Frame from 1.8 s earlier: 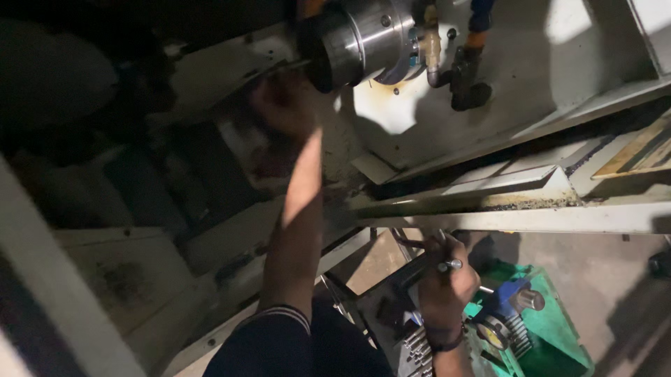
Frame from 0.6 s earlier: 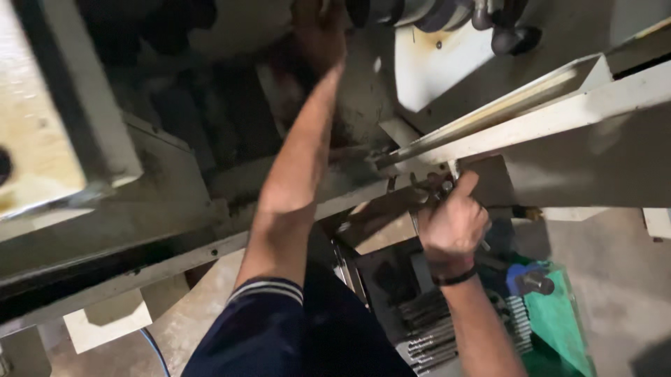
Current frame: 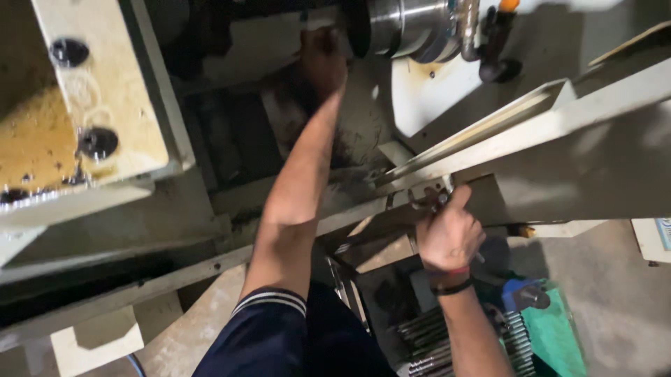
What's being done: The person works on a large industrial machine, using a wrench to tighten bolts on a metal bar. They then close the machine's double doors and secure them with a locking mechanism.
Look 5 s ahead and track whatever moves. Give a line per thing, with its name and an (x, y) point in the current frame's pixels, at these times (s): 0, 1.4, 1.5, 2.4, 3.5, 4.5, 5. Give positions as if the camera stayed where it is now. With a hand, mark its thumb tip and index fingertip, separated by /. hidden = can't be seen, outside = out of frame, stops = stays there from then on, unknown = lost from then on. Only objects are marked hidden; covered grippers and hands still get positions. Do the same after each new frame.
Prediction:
cream sliding door with torn sticker: (577, 157) (514, 220) (480, 210) (312, 310) (382, 359) outside outside
machined steel rod: (442, 199) (417, 220) (406, 211) (281, 241) (234, 270) (276, 360) (295, 368)
machined steel rod: (464, 230) hidden hidden hidden (226, 284) hidden hidden
left hand: (332, 32)/(327, 34) (269, 300)/(261, 283) (194, 339)/(190, 319) outside outside outside/(271, 367) outside
right hand: (424, 208)/(460, 193) (391, 219)/(410, 206) (383, 212)/(398, 206) (258, 249)/(271, 225) (228, 279)/(235, 260) (265, 355)/(252, 357) (288, 363)/(272, 361)

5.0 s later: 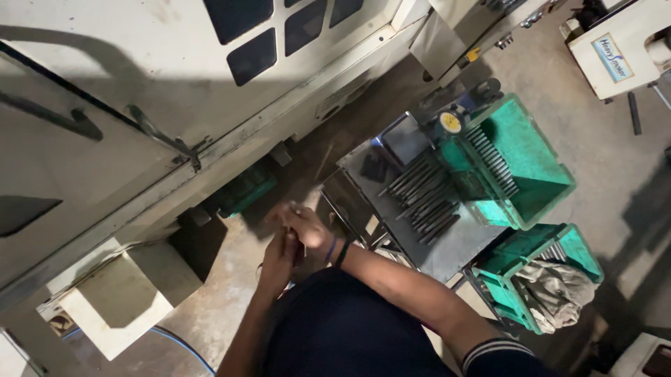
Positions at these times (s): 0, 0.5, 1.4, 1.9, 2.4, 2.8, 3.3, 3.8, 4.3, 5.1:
machined steel rod: (294, 217) (213, 307) (280, 218) (272, 221) (279, 215) (277, 224) (289, 230) (254, 240) (273, 242) (287, 224)
machined steel rod: hidden (220, 311) (273, 224) (289, 229) (259, 218) (272, 242) (274, 232) hidden hidden (269, 231)
small steel plug gauge: hidden hidden (302, 220) (291, 217) (296, 222) (300, 227) (297, 221) (345, 184) (354, 183) (312, 208)
dark U-shaped snap gauge: (373, 168) (373, 168) (373, 168) (373, 168) (373, 168) (373, 168) (373, 168) (373, 168) (363, 176) (324, 231)
left hand: (291, 233)/(299, 236) (218, 309)/(214, 320) (279, 231)/(268, 225) (280, 236)/(268, 236) (278, 231)/(271, 227) (273, 243)/(267, 233) (276, 236)/(280, 243) (274, 230)/(255, 248) (292, 241)/(275, 254) (278, 241)/(271, 233)
right hand: (284, 210)/(272, 219) (352, 186)/(363, 164) (302, 211)/(288, 200) (290, 216)/(283, 217) (290, 210)/(276, 204) (294, 213)/(280, 209) (281, 215)/(277, 222) (332, 182)/(345, 183) (358, 188)/(362, 183) (310, 214)/(299, 215)

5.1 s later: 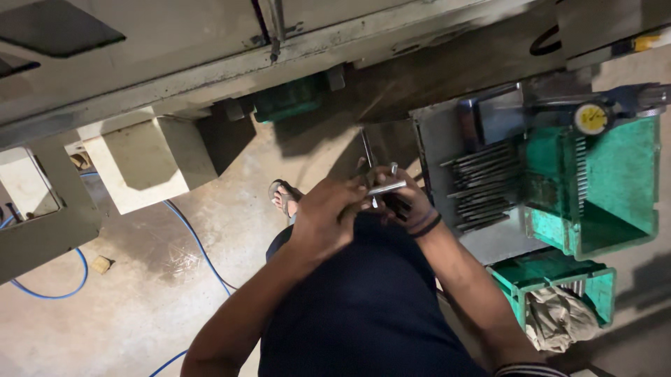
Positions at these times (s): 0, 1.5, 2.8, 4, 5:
machined steel rod: (380, 190) (378, 203) (387, 223) (377, 203) (365, 221)
machined steel rod: (356, 188) (369, 186) (349, 216) (337, 208) (342, 218)
small steel plug gauge: (392, 173) (424, 160) hidden hidden hidden
dark U-shaped snap gauge: (394, 202) (408, 171) (427, 170) (395, 217) (367, 216)
left hand: (359, 202)/(360, 193) (393, 199)/(372, 191) (357, 236)/(357, 231) (338, 219)/(340, 210) (360, 242)/(350, 235)
right hand: (388, 179)/(372, 173) (413, 153)/(397, 170) (436, 148)/(426, 158) (384, 188)/(380, 204) (384, 192)/(374, 200)

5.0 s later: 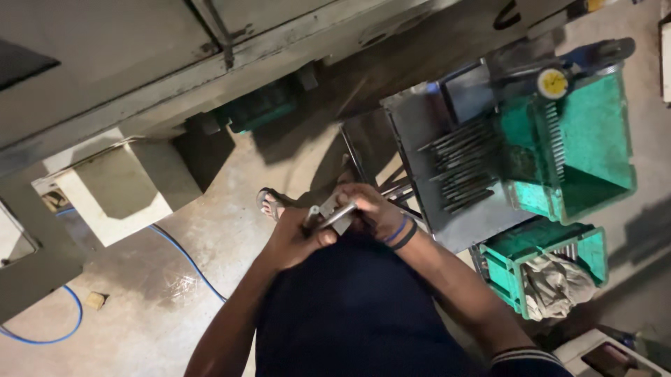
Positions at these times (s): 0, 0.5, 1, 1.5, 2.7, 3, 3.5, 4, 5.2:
machined steel rod: (335, 217) (287, 206) (278, 194) (313, 187) (466, 254) (459, 255) (463, 256) (463, 257) (470, 231)
machined steel rod: (311, 218) (274, 222) (270, 214) hidden (476, 113) (498, 101) (507, 92) (515, 88) (445, 143)
dark U-shaped snap gauge: (338, 212) (433, 114) (417, 119) (420, 124) stops
left hand: (332, 238)/(324, 233) (301, 219)/(289, 228) (289, 211)/(296, 214) (321, 203)/(321, 195) (474, 120)/(482, 117) (492, 109)/(504, 103) (498, 99)/(509, 92) (508, 97)/(515, 90) (452, 162)/(454, 153)
right hand: (352, 185)/(345, 194) (429, 119)/(430, 117) (420, 124)/(429, 112) (387, 144)/(394, 140) (476, 245)/(465, 240) (471, 249)/(459, 245) (475, 250)/(463, 245) (473, 250)/(464, 246) (469, 220)/(473, 209)

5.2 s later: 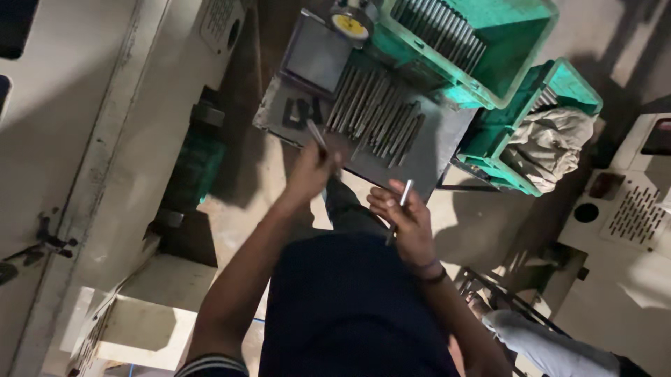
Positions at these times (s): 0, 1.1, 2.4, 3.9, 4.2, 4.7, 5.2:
left-hinged-side cream sliding door with windows: (17, 309) (17, 309) (17, 309) (17, 309) outside outside outside
machined steel rod: (399, 210) (404, 208) (500, 81) hidden hidden hidden hidden
machined steel rod: (319, 140) (334, 30) (489, 94) hidden hidden hidden hidden
steel rod: hidden hidden hidden (407, 169) (384, 173) (382, 180) outside
left hand: (339, 153)/(336, 141) (335, 42)/(331, 24) (271, 235)/(262, 227) outside outside outside outside
right hand: (390, 202)/(391, 183) (398, 197)/(394, 184) (494, 73)/(495, 62) (390, 166)/(406, 154) (377, 159)/(388, 174) (371, 146)/(367, 160) outside

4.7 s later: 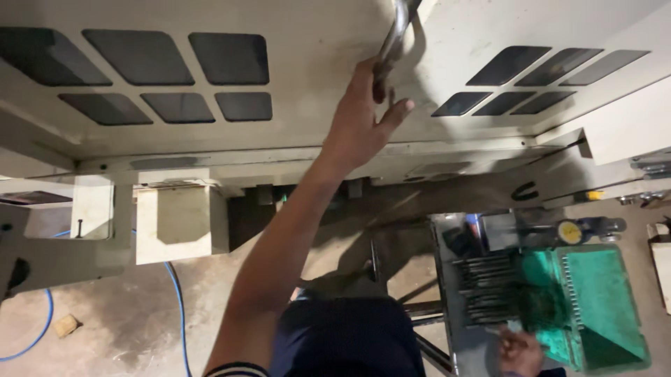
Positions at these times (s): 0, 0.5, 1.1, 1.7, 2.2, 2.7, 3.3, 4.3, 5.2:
left-hinged-side cream sliding door with windows: (199, 58) (184, 29) outside outside outside outside outside outside outside
cream sliding door with torn sticker: (524, 52) (524, 52) (587, 4) outside outside outside outside outside outside
steel rod: (505, 335) (405, 155) (375, 131) (383, 135) stops
left hand: (410, 106)/(387, 63) (404, 108)/(383, 62) (401, 91)/(376, 59) (406, 94)/(386, 59) (408, 98)/(387, 61) (411, 96)/(387, 54) (408, 99)/(389, 54) stops
right hand: (523, 310)/(508, 314) (424, 135)/(406, 126) (377, 106)/(379, 87) (378, 109)/(383, 87) (379, 104)/(385, 81) (379, 104)/(388, 79) (385, 103)/(392, 77) (383, 104)/(389, 79) (383, 106)/(388, 82)

